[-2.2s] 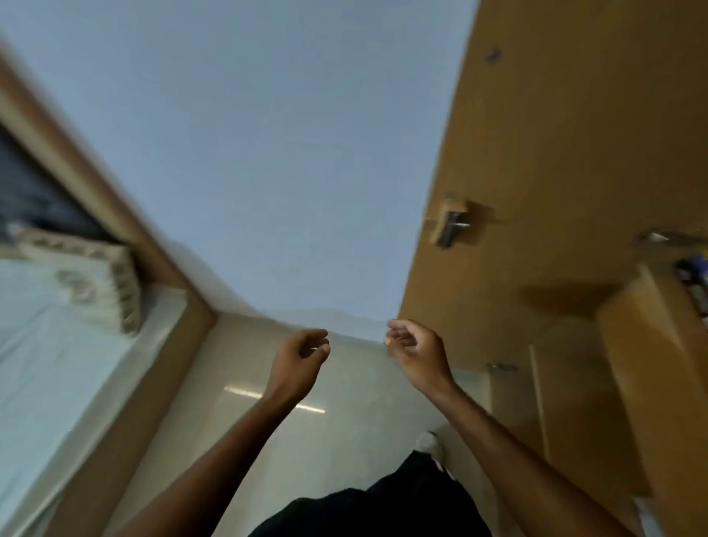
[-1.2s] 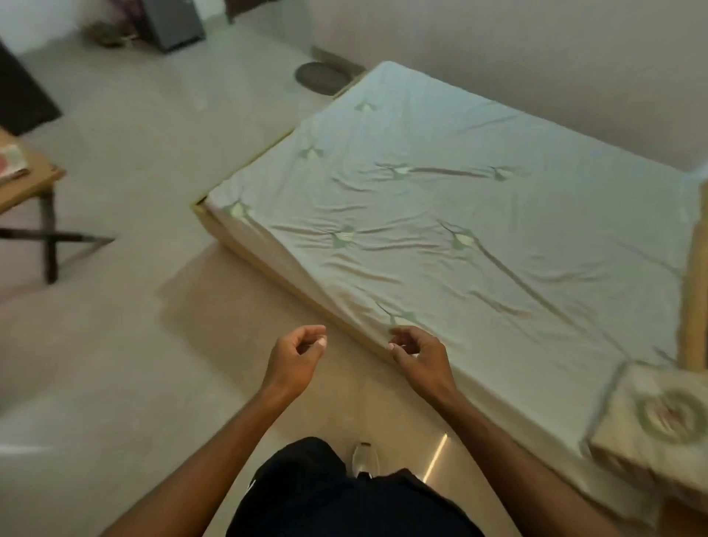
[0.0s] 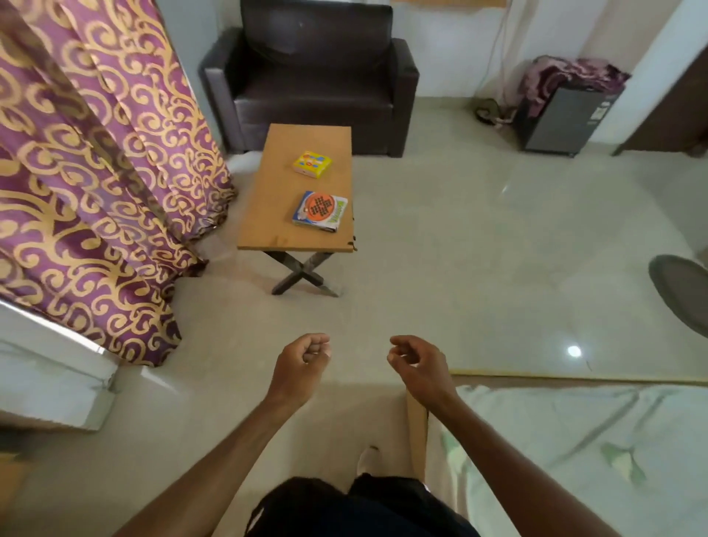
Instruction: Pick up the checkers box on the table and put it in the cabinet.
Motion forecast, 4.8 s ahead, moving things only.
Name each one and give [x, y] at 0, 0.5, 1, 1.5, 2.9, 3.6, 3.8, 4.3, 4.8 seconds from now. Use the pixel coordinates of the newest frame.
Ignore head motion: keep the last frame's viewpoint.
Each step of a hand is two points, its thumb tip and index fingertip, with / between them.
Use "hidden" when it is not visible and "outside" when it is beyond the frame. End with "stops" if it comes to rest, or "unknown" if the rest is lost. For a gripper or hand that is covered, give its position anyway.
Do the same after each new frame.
Brainvita checkers game box: [320, 210] [320, 210] [321, 204] [318, 216] [276, 218] [152, 427] outside outside hidden
left hand: [329, 349]/[330, 341] [297, 213]/[299, 210] [302, 194]/[300, 195] [313, 212]/[304, 219] [270, 216]/[251, 218] [189, 435]/[138, 470] outside outside unknown
right hand: [391, 354]/[390, 342] [340, 206]/[340, 202] [328, 202]/[332, 199] [336, 195]/[336, 190] [296, 191]/[288, 186] [151, 379]/[121, 385] [76, 521]/outside outside unknown

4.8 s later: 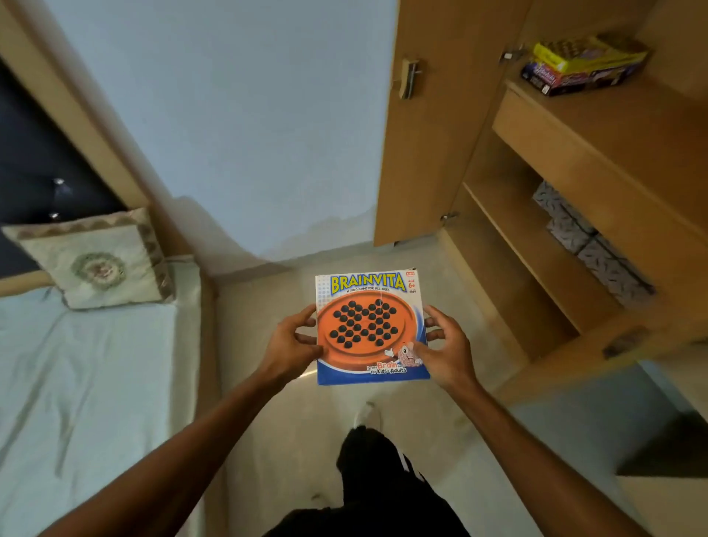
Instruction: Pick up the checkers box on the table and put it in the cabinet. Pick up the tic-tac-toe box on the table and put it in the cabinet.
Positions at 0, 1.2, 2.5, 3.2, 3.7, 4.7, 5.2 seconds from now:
Brainvita checkers game box: [371, 326] [578, 66] [622, 6] [596, 17] hidden hidden hidden
left hand: [323, 352]/[320, 304] [534, 89]/[554, 72] [569, 45]/[582, 35] [458, 120]/[459, 109] [356, 216]/[348, 206] outside unknown
right hand: [409, 341]/[426, 310] [592, 117]/[604, 104] [603, 68]/[608, 45] [488, 110]/[481, 105] [377, 182]/[365, 179] outside unknown

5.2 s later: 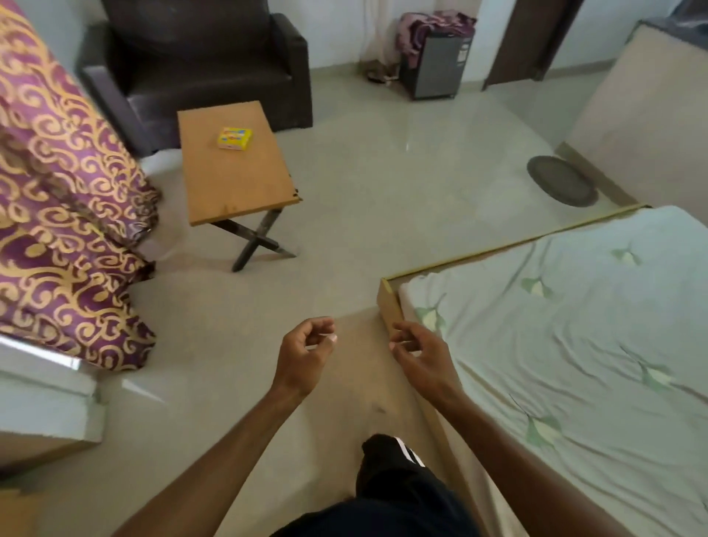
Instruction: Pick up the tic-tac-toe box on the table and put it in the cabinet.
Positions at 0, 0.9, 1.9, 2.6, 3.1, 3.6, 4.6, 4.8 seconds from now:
yellow tic-tac-toe box: [233, 138] [233, 138] [233, 131] [225, 126] [253, 160] [276, 231] outside outside
left hand: [333, 336]/[335, 323] [242, 126]/[242, 120] [222, 122]/[216, 126] [231, 124]/[216, 129] [275, 146]/[261, 166] [300, 218]/[295, 244] outside outside
right hand: [394, 345]/[391, 325] [276, 111]/[272, 107] [239, 125]/[236, 127] [238, 114]/[223, 114] [264, 145]/[246, 151] [271, 213]/[263, 220] outside outside

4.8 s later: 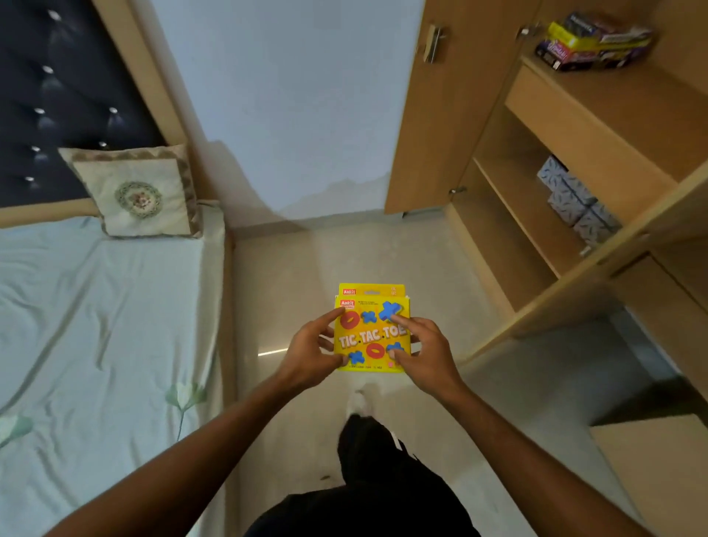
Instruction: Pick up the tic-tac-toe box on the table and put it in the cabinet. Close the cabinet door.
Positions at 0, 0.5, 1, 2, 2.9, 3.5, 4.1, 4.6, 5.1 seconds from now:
yellow tic-tac-toe box: [372, 329] [378, 179] [468, 109] [616, 9] [604, 4] stops
left hand: [344, 359]/[342, 310] [359, 200]/[357, 170] [445, 119]/[455, 98] [591, 17]/[603, 0] [573, 20]/outside [546, 30]/[553, 23] [508, 70]/[516, 66] [530, 120]/[543, 114] [628, 175]/[650, 164]
right hand: [391, 354]/[392, 317] [391, 202]/[393, 178] [470, 129]/[482, 112] [612, 25]/[624, 12] [599, 9]/[606, 9] [584, 30]/[588, 23] [536, 78]/[541, 75] [564, 135]/[574, 132] [672, 220]/[677, 210]

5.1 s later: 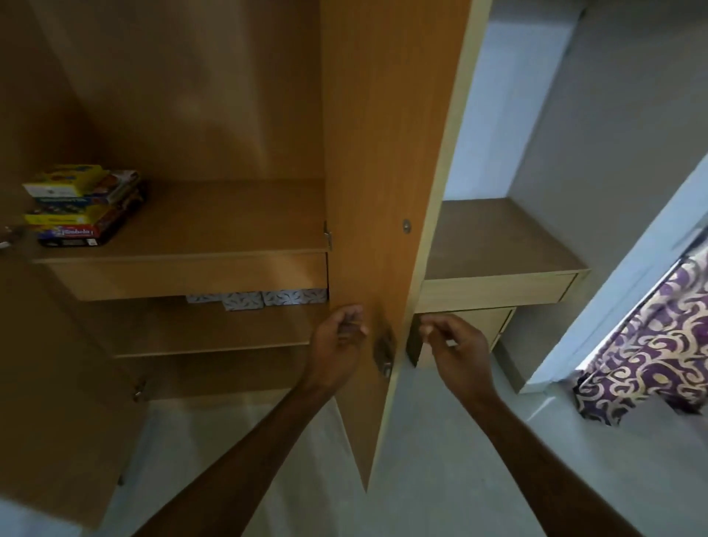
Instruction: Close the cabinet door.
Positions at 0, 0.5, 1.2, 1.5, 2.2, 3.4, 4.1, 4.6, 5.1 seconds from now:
wooden cabinet door with keyhole: [385, 210] [356, 201] [241, 149] [244, 140] [250, 129] [188, 252] stops
wooden cabinet door with inner latch and poster: [50, 387] [50, 387] [50, 387] [50, 387] [50, 387] [50, 387] outside outside outside
left hand: [364, 327]/[365, 309] [358, 318]/[362, 294] [125, 237]/[148, 236] [103, 194]/[136, 197] [109, 172]/[144, 184] outside outside outside [78, 192]/[79, 192]
right hand: [429, 329]/[420, 320] [384, 303]/[368, 292] [161, 254]/[165, 260] [152, 222]/[158, 230] [165, 202]/[165, 209] outside outside outside [100, 203]/[130, 173]

